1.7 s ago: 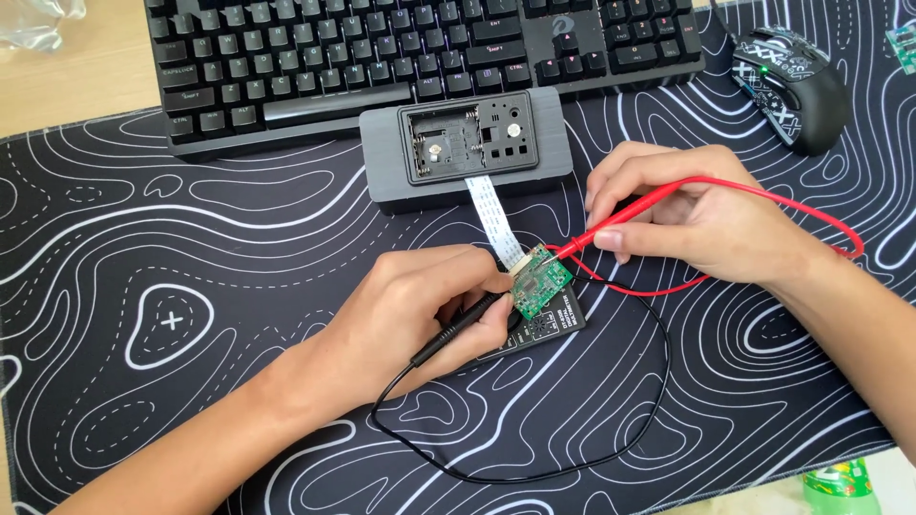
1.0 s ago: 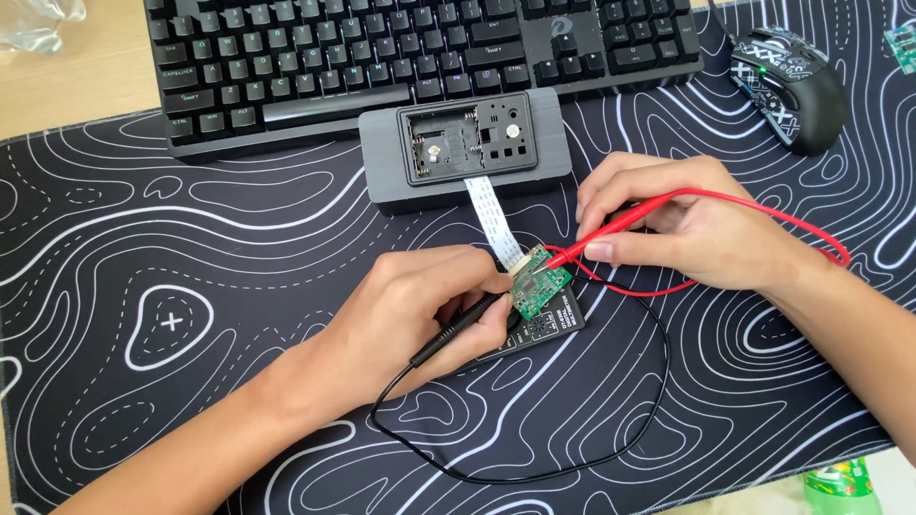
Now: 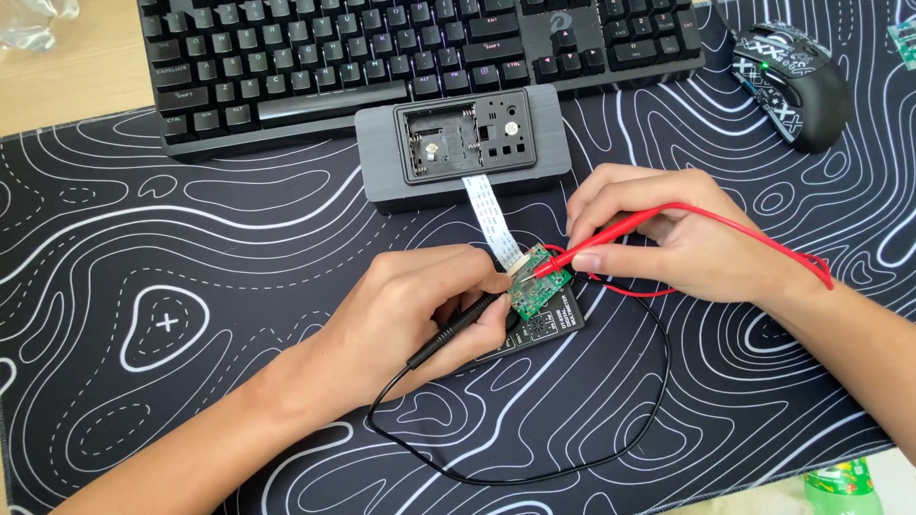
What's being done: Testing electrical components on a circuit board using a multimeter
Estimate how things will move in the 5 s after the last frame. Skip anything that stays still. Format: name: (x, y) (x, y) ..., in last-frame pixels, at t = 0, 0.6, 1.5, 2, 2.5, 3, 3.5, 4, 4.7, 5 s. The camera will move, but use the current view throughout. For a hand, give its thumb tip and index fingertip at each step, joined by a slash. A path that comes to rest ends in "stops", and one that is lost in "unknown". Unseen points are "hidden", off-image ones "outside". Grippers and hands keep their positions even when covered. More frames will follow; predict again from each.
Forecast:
red multimeter probe: (598, 240) (599, 240) (601, 240) (616, 220) (611, 230) (615, 225) (616, 237) (620, 252) (625, 241) (622, 244)
left hand: (509, 301)/(472, 317) (508, 298)/(460, 321) (503, 301)/(481, 314) (509, 303)/(479, 315) (511, 299)/(468, 319) (507, 298)/(471, 317) (510, 301)/(489, 314) (510, 298)/(464, 317) (511, 298)/(450, 321) (508, 296)/(450, 319)
right hand: (578, 268)/(569, 255) (581, 265)/(563, 250) (585, 264)/(567, 249) (596, 241)/(583, 230) (591, 252)/(576, 242) (594, 248)/(582, 236) (590, 256)/(590, 231) (576, 277)/(576, 263) (585, 268)/(585, 254) (583, 273)/(577, 256)

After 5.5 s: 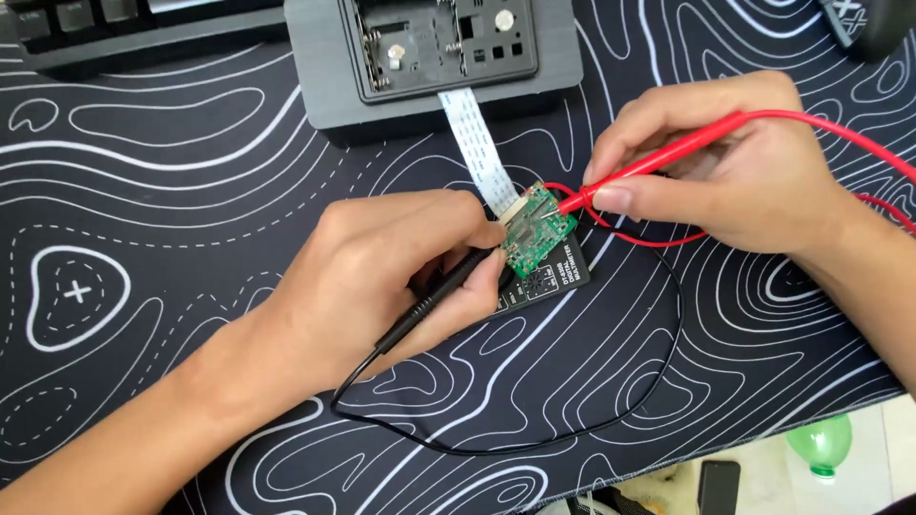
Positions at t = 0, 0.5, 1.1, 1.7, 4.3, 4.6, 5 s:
red multimeter probe: (648, 163) (650, 153) (638, 163) (648, 154) (663, 196) (654, 192) (640, 203)
black multimeter probe: (431, 302) (431, 302) (432, 299) (431, 300) hidden hidden (442, 284)
right hand: (590, 198)/(593, 177) (590, 189)/(594, 164) (581, 199)/(578, 178) (590, 189)/(590, 170) (596, 206)/(586, 193) (593, 210)/(583, 194) (589, 222)/(575, 213)

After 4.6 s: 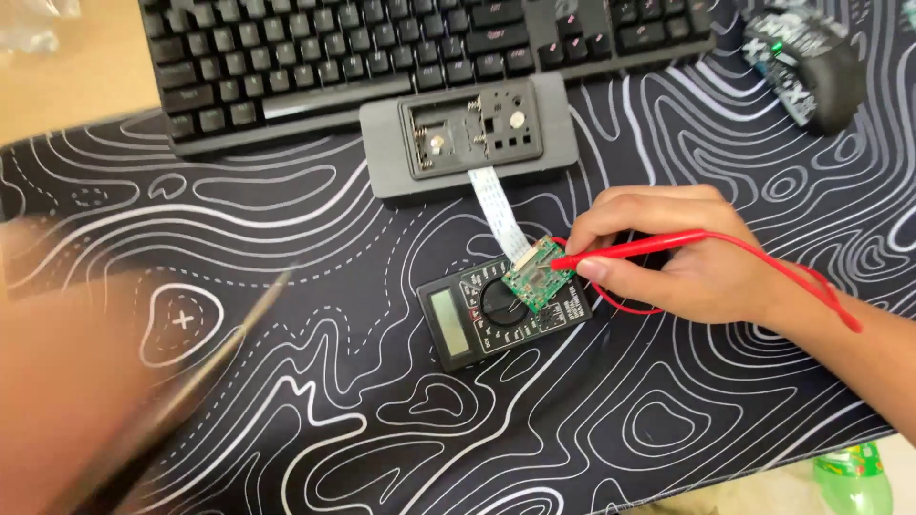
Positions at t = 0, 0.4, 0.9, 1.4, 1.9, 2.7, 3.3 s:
red multimeter probe: (627, 249) (617, 258) (617, 255) (614, 253) (618, 268) (613, 283) (585, 272)
black multimeter probe: (179, 398) (453, 320) (461, 317) (463, 318) (481, 355) (490, 334) (486, 314)
left hand: (356, 485)/(367, 464) (504, 329)/(496, 305) (503, 311)/(509, 282) (502, 308)/(512, 285) (466, 312)/(512, 328) (554, 324)/(535, 299) (543, 301)/(540, 293)
right hand: (578, 263)/(570, 250) (575, 273)/(564, 266) (575, 269)/(566, 262) (572, 270)/(564, 263) (572, 281)/(562, 267) (560, 292)/(551, 283) (602, 303)/(572, 263)

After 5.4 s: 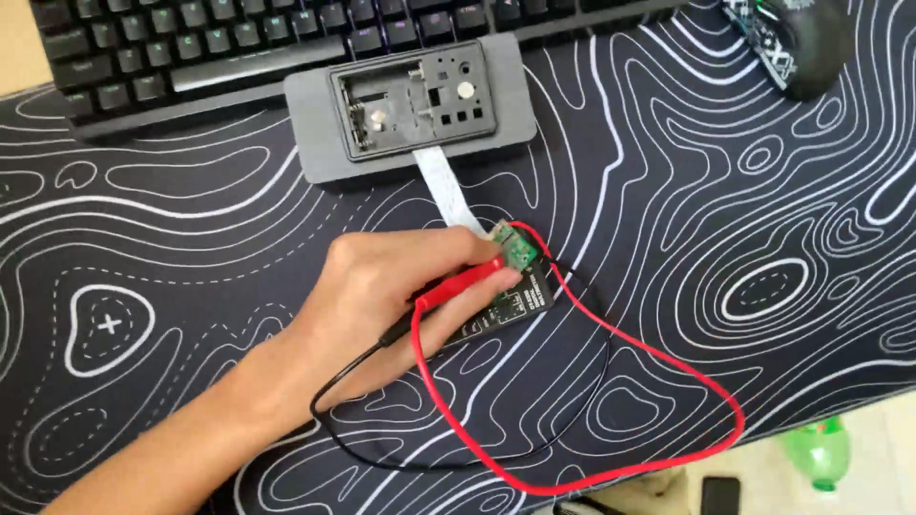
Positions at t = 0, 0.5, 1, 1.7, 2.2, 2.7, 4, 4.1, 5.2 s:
red multimeter probe: (458, 283) (457, 284) (461, 279) (510, 289) (597, 262) (600, 234) stops
black multimeter probe: (415, 312) (416, 310) (418, 307) (466, 311) (443, 327) (426, 303) (422, 328) (422, 332) hidden
green circuit board with ribbon cable: (514, 248) (502, 249) (511, 239) (505, 251) (501, 260) (494, 277) (490, 277) (491, 276) (500, 263)
left hand: (513, 284)/(500, 282) (510, 283)/(460, 302) (515, 283)/(481, 293) (510, 289)/(490, 295) (501, 302)/(482, 312) (482, 287)/(478, 275) (455, 288)/(418, 316) (456, 290)/(422, 313) (483, 275)/(446, 295)
right hand: outside/(760, 514) (792, 356)/(788, 334) unknown

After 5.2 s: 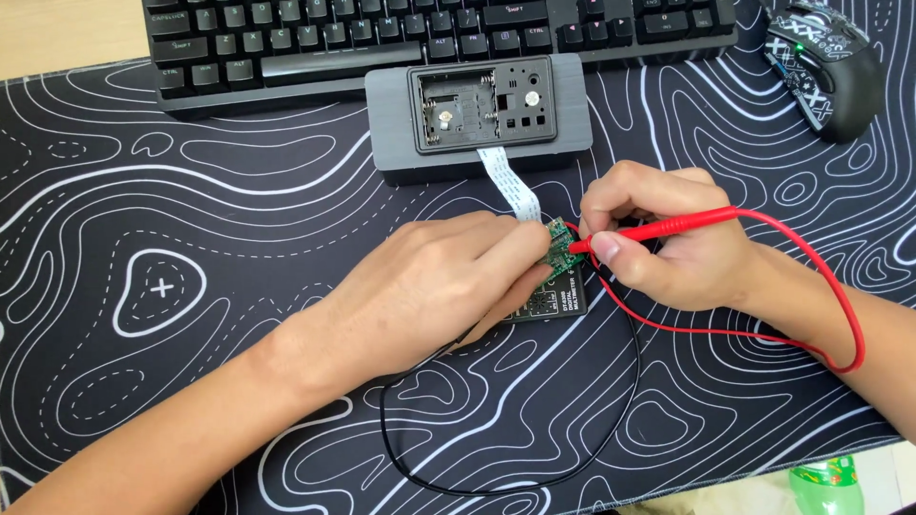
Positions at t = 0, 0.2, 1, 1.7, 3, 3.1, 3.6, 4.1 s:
red multimeter probe: (653, 230) (652, 230) (652, 223) (655, 202) (652, 220) (651, 218) (654, 211) (663, 207)
left hand: (540, 261)/(504, 276) (535, 256)/(500, 275) (515, 267)/(483, 276) (509, 266)/(479, 278) (518, 263)/(487, 278) (517, 262)/(487, 278) (519, 263)/(495, 275) (521, 264)/(497, 275)
right hand: (596, 231)/(596, 236) (595, 230)/(595, 234) (593, 224)/(571, 225) (596, 203)/(577, 219) (594, 219)/(577, 225) (594, 217)/(577, 226) (595, 212)/(577, 224) (600, 210)/(582, 220)

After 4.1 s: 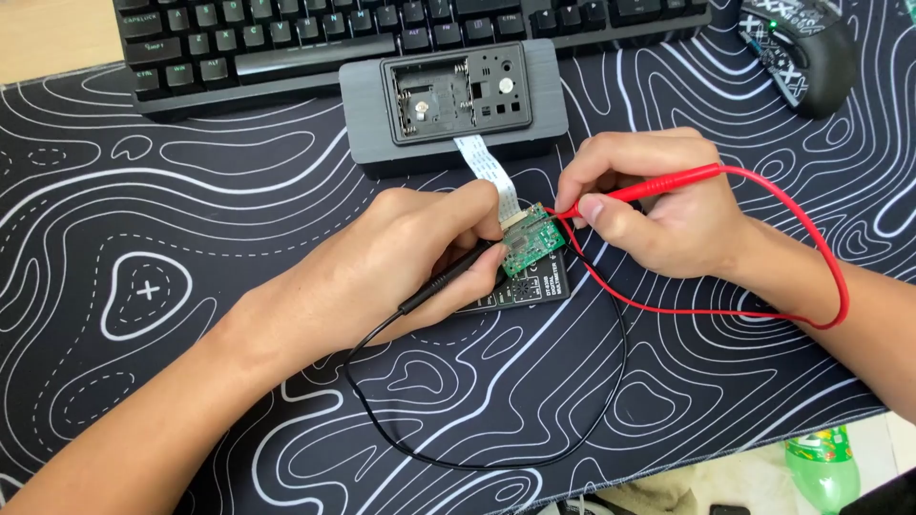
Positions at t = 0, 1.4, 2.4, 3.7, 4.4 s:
red multimeter probe: (641, 190) (629, 192) (628, 198) (626, 208) (626, 200)
right hand: (579, 196)/(563, 206) (577, 205)/(561, 202) (560, 224)/(566, 217) (551, 226)/(568, 234) (553, 219)/(577, 233)

